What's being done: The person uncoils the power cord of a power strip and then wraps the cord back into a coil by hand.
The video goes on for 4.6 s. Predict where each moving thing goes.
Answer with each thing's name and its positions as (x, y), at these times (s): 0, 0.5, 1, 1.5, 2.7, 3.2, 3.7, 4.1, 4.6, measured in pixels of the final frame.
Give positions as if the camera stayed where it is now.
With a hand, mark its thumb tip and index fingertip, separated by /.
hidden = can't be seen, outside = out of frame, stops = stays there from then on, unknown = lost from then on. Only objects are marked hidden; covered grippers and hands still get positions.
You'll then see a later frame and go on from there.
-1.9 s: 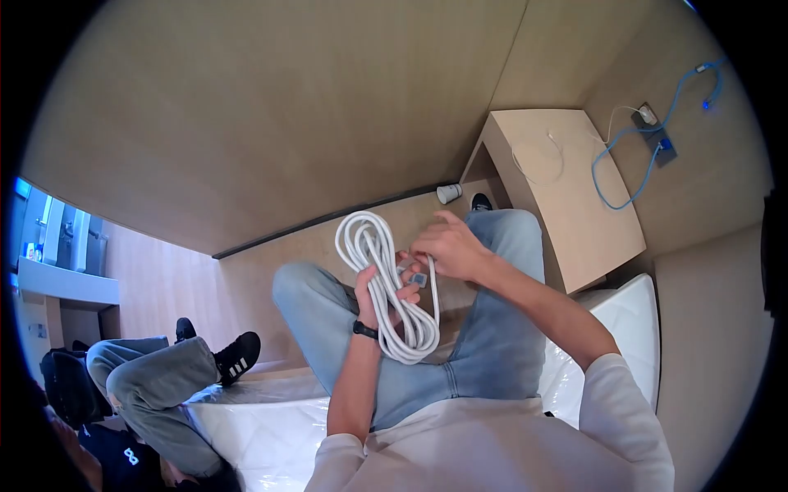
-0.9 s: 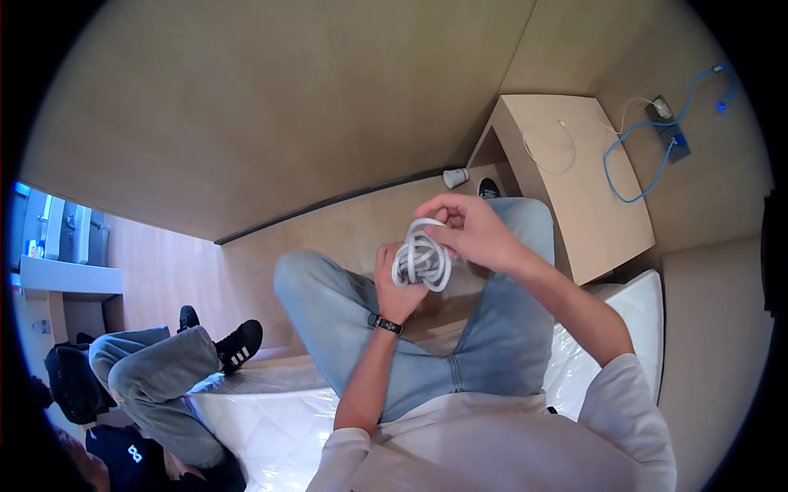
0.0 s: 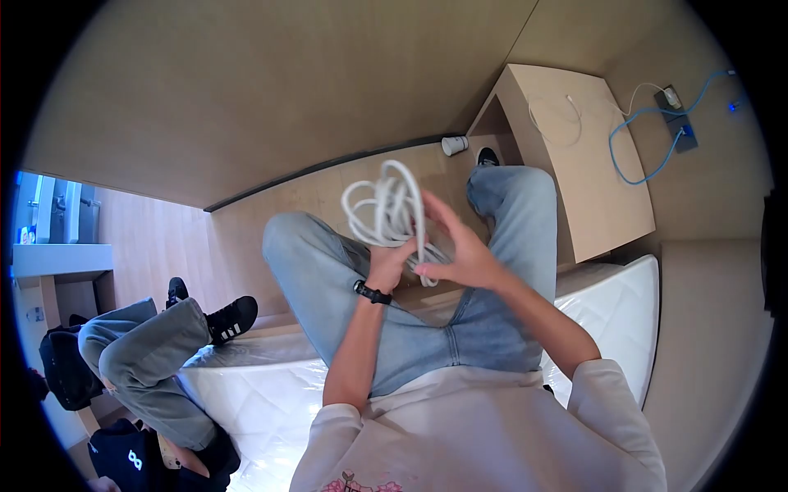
white power strip with long cord: (392, 216) (424, 235) (422, 206) (374, 227) (295, 222) (356, 260) (394, 214) (387, 225) (395, 210)
left hand: (421, 236)/(409, 216) (438, 265)/(432, 231) (450, 255)/(426, 210) (373, 230)/(377, 216) (375, 223)/(350, 186) (394, 275)/(373, 246) (395, 245)/(398, 222) (384, 259)/(406, 232) (412, 239)/(400, 214)
right hand: (419, 270)/(422, 205) (405, 260)/(419, 203) (400, 217)/(423, 170) (444, 251)/(439, 243) (412, 270)/(407, 268) (428, 238)/(437, 222) (465, 259)/(474, 267) (453, 280)/(458, 283) (428, 239)/(425, 229)

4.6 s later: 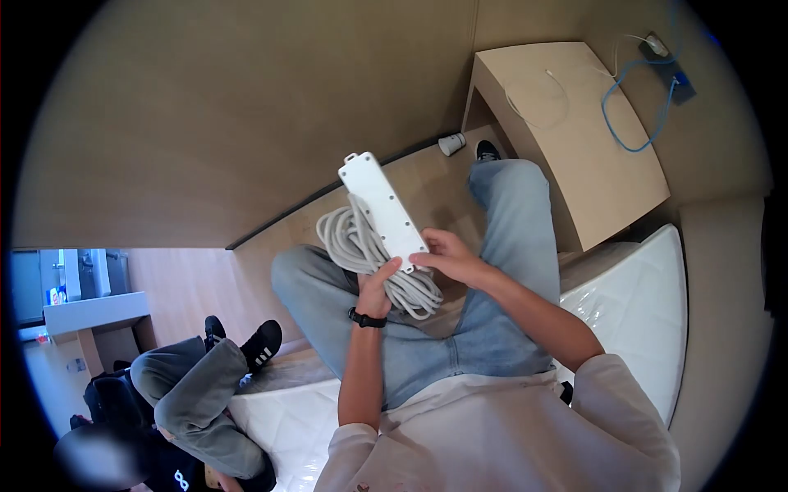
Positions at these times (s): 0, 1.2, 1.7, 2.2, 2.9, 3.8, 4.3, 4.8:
white power strip with long cord: (377, 236) (392, 233) (395, 235) (380, 252) (376, 269) (366, 268) (387, 258) (407, 256)
left hand: (397, 261)/(386, 237) (412, 269)/(398, 240) (413, 267)/(399, 239) (396, 260)/(386, 242) (356, 245)/(352, 241) (352, 263)/(371, 250) (394, 257)/(395, 246) (419, 256)/(412, 241)
right hand: (411, 259)/(409, 249) (413, 244)/(411, 236) (417, 247)/(413, 237) (419, 244)/(424, 232) (429, 245)/(426, 237) (449, 219)/(441, 224) (443, 209)/(436, 213) (415, 234)/(414, 213)

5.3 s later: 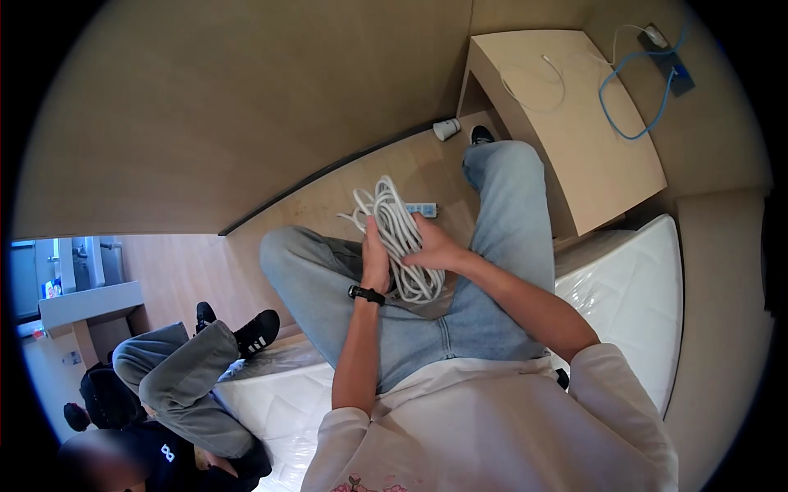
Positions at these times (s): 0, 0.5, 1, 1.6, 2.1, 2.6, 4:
white power strip with long cord: (401, 239) (446, 207) (431, 206) (398, 223) (408, 199) (404, 232) (392, 224)
left hand: (367, 216)/(389, 213) (394, 232)/(386, 221) (406, 227)/(420, 229) (377, 220)/(386, 224) (377, 219)/(383, 221) (402, 252)/(412, 237) (374, 221)/(384, 228)
right hand: (404, 258)/(402, 221) (448, 194)/(455, 187) (432, 192)/(426, 189) (405, 219)/(406, 204) (436, 192)/(436, 177) (417, 234)/(412, 216) (435, 199)/(428, 206)

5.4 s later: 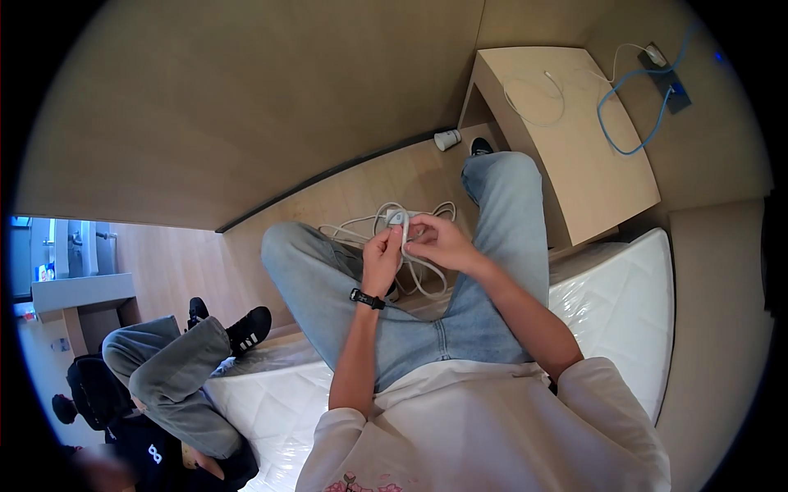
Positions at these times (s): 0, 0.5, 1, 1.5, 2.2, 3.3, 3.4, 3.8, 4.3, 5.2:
white power strip with long cord: (405, 234) (415, 232) (399, 242) (408, 247) (404, 221) (371, 228) (372, 233) (378, 245) (380, 225) (362, 233)
left hand: (396, 226)/(405, 246) (381, 224)/(387, 244) (388, 255)/(383, 276) (402, 286)/(377, 297) (355, 198)/(373, 219) (400, 222)/(405, 230) (390, 222)/(396, 246) (342, 220)/(350, 243) (369, 216)/(406, 225) (343, 221)/(365, 242)
right hand: (409, 249)/(405, 228) (455, 198)/(454, 189) (416, 243)/(406, 235) (431, 221)/(428, 220) (415, 235)/(411, 236) (395, 261)/(390, 241) (398, 268)/(391, 250) (401, 269)/(407, 263) (411, 246)/(406, 248) (393, 268)/(389, 256)

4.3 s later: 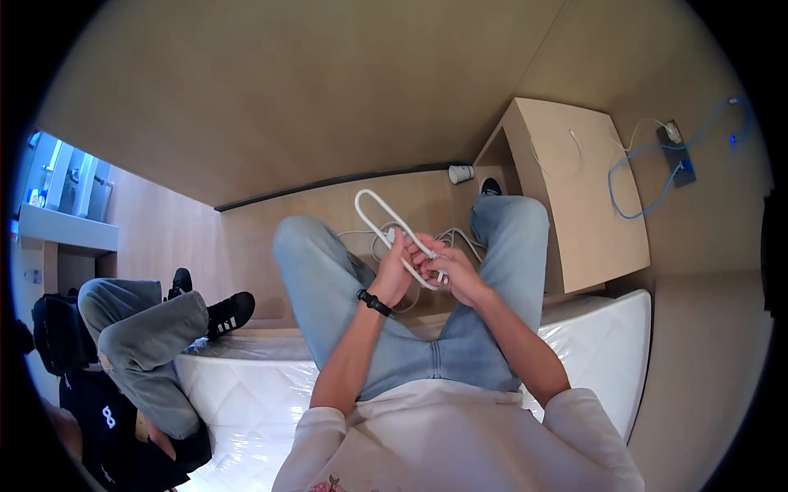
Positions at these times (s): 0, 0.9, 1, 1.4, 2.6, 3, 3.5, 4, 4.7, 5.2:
white power strip with long cord: (401, 239) (382, 243) (379, 241) (382, 241) (392, 252) (396, 252) (383, 251) (434, 252) (445, 238) (449, 239)
left hand: (394, 228)/(425, 244) (366, 227)/(383, 251) (373, 223)/(381, 245) (385, 228)/(377, 236) (379, 227)/(377, 239) (381, 224)/(384, 240) (375, 224)/(377, 243) (443, 269)/(443, 268) (449, 276)/(441, 263) (454, 281)/(447, 257)
right hand: (427, 264)/(420, 265) (404, 282)/(401, 270) (404, 283)/(403, 267) (409, 286)/(411, 285) (407, 293)/(407, 296) (411, 284)/(413, 284) (406, 291)/(411, 290) (432, 242)/(437, 241) (470, 203)/(464, 211) (463, 208)/(455, 216)

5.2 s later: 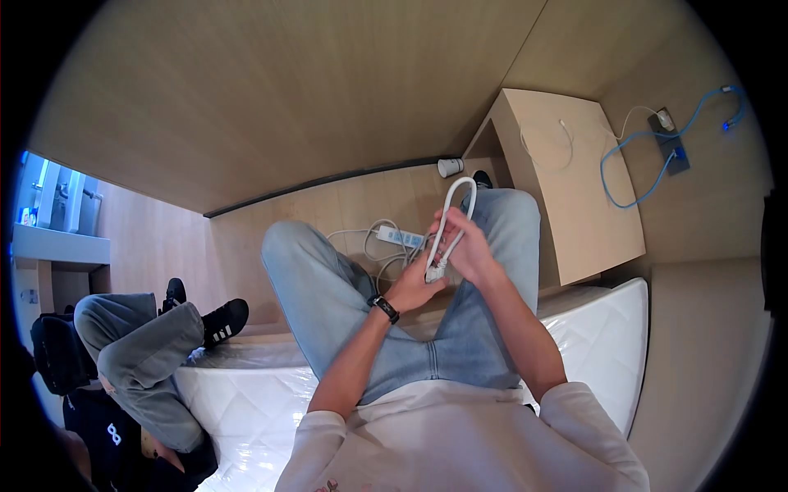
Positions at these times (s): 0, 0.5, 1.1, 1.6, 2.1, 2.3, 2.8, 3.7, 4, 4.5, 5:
white power strip with long cord: (441, 239) (449, 238) (420, 253) (435, 242) (429, 239) (421, 239) (435, 251) (447, 232) (461, 240) (399, 233) (415, 248)
left hand: (448, 281)/(440, 256) (440, 265)/(432, 248) (428, 263)/(422, 240) (417, 242)/(420, 229) (440, 264)/(431, 254) (435, 262)/(429, 253) (430, 272)/(430, 263) (441, 268)/(436, 269) (450, 279)/(445, 281) (406, 249)/(406, 251) (423, 259)/(416, 236)
right hand: (453, 207)/(446, 215) (472, 206)/(469, 220) (429, 261)/(424, 244) (420, 243)/(416, 233) (426, 239)/(422, 221) (429, 239)/(435, 209) (445, 223)/(443, 223) (442, 224)/(438, 216) (465, 212)/(467, 229) (427, 250)/(426, 217) (423, 258)/(423, 253)

